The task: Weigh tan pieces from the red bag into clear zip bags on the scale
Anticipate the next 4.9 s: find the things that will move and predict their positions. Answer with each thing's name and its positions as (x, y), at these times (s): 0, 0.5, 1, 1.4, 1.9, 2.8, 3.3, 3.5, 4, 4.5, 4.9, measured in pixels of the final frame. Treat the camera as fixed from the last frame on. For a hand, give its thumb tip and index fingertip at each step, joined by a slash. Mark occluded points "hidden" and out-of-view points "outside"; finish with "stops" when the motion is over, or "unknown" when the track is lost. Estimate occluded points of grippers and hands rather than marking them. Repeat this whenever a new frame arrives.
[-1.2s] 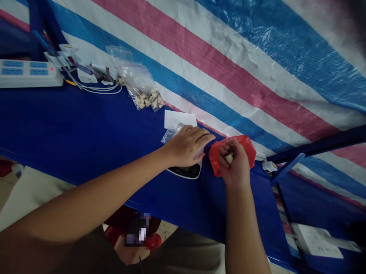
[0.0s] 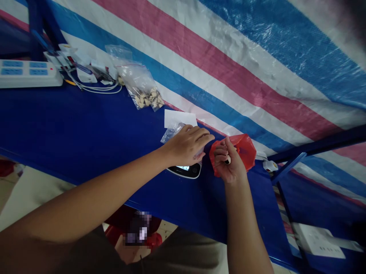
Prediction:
clear zip bag: (181, 141) (181, 140) (181, 140) (182, 141) (184, 143) (182, 143) (181, 138) (188, 136) (190, 142) (190, 142) (193, 144)
handful of tan pieces: (227, 159) (222, 155) (218, 153) (214, 152) (222, 151) (211, 146) (201, 145) (197, 145) (190, 144) (190, 144) (199, 147)
left hand: (203, 152)/(214, 140) (203, 153)/(214, 140) (204, 152)/(214, 139) (204, 154)/(218, 139) (208, 155)/(217, 139) (206, 153)/(215, 137) (205, 150)/(219, 140) (205, 162)/(227, 144) (170, 107)/(168, 111) (171, 108)/(169, 113) (204, 154)/(209, 133)
right hand: (226, 134)/(227, 143) (223, 142)/(219, 140) (210, 143)/(207, 144) (205, 146)/(204, 145) (212, 141)/(210, 146) (205, 148)/(209, 143) (228, 138)/(221, 145) (220, 144)/(219, 152) (231, 152)/(232, 143) (225, 147)/(229, 144) (237, 145)/(240, 143)

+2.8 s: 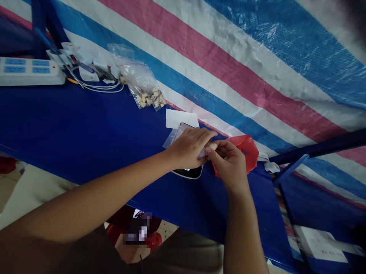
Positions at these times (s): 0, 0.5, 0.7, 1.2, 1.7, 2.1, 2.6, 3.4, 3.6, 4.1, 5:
clear zip bag: (184, 143) (182, 138) (190, 136) (191, 142) (191, 142) (194, 144) (189, 138) (214, 140) (206, 125) (191, 138) (192, 141)
handful of tan pieces: (213, 147) (202, 145) (199, 145) (192, 144) (192, 144) (200, 148) (200, 146) (199, 141) (199, 140) (196, 141) (191, 141)
tan piece with dark edge: hidden hidden hidden (232, 151) (225, 150) (236, 151) (229, 147) (240, 152) (240, 152) hidden hidden
left hand: (208, 153)/(217, 138) (207, 150)/(221, 140) (207, 163)/(229, 144) (171, 107)/(170, 111) (172, 108)/(170, 113) (205, 155)/(211, 134) (206, 161)/(222, 143) (228, 151)/(238, 124) (227, 125)/(229, 99) (206, 161)/(220, 150) (175, 107)/(174, 112)
right hand: (207, 149)/(211, 144) (231, 139)/(223, 146) (222, 145)/(220, 152) (232, 153)/(233, 144) (227, 147)/(231, 145) (239, 146)/(242, 144) (234, 147)/(237, 145) (254, 142)/(252, 144) (271, 145)/(263, 147) (233, 153)/(235, 148) (232, 152)/(232, 148)

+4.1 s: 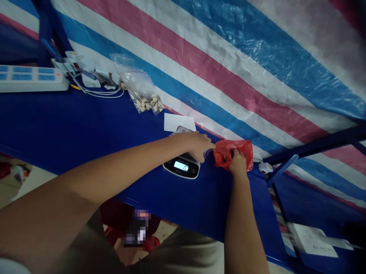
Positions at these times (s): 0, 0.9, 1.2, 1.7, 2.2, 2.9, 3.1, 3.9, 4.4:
handful of tan pieces: (192, 142) (188, 142) (188, 142) (185, 140) stops
tan piece: hidden (225, 152) (213, 157) hidden hidden hidden hidden hidden hidden
left hand: (203, 161)/(216, 151) (173, 110)/(171, 115) (179, 113)/(175, 120) (182, 117)/(177, 125) (174, 109)/(171, 117) (175, 111)/(173, 119) stops
right hand: (228, 154)/(230, 149) (226, 152)/(226, 149) (215, 155)/(219, 155) (205, 148)/(205, 147) (229, 158)/(235, 156) (225, 156)/(226, 152) (226, 155)/(226, 152) (242, 150)/(247, 146) (236, 148)/(237, 148)

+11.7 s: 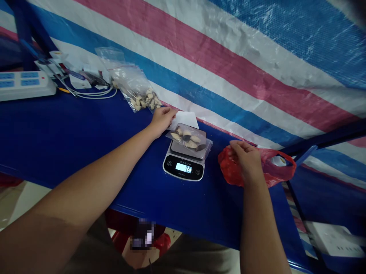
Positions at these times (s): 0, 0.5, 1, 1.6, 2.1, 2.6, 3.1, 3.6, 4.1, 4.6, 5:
red plastic bag: (255, 164) (254, 164) (256, 165) (251, 163) (250, 163) (251, 163) (251, 162) (249, 162) (246, 161) (243, 162) (243, 161)
clear zip bag: (189, 139) (189, 139) (189, 139) (189, 139) (185, 136) (210, 131) (212, 118) (184, 134) (184, 135) (184, 135) (187, 136)
handful of tan pieces: (186, 139) (186, 139) (186, 139) (186, 139) (194, 142) (202, 145) (207, 134) (190, 138) stops
left hand: (178, 110)/(173, 117) (172, 104)/(168, 112) (167, 99)/(154, 107) (186, 109)/(183, 107) (201, 157)/(202, 158) (202, 97)/(204, 91) (212, 100)/(206, 105) (166, 121)/(162, 125) (163, 102)/(158, 103) (162, 103)/(160, 106) (179, 121)/(174, 118)
right hand: (231, 142)/(232, 145) (242, 144)/(244, 154) (239, 148)/(244, 155) (228, 148)/(231, 149) (227, 146)/(230, 149) (227, 147)/(231, 149) (229, 147)/(231, 148) (227, 146)/(231, 149) (221, 149)/(228, 147) (220, 152)/(226, 145) (220, 150)/(225, 146)

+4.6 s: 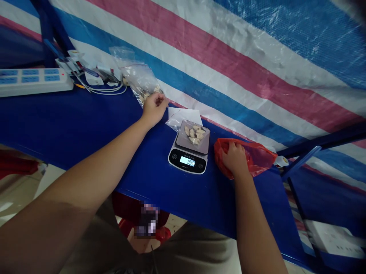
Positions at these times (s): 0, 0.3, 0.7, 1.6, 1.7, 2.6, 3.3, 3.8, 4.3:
red plastic bag: (245, 158) (245, 158) (244, 157) (245, 153) (243, 152) (237, 146) (239, 148) stops
clear zip bag: (189, 132) (191, 132) (166, 97) (153, 89) stops
handful of tan pieces: (195, 135) (196, 134) (168, 109) hidden hidden hidden (156, 102) stops
left hand: (169, 100)/(167, 103) (184, 117)/(180, 114) (170, 80)/(167, 75) (170, 102)/(170, 104) (171, 103)/(171, 104) (173, 105)/(173, 106) (224, 133)/(225, 135) (233, 162)/(234, 160) (231, 154)/(233, 151)
right hand: (223, 149)/(229, 143) (223, 147)/(228, 143) (224, 147)/(227, 144) (233, 140)/(234, 143) (235, 139)/(235, 142) (236, 141)/(242, 140) (240, 141)/(241, 140) unknown

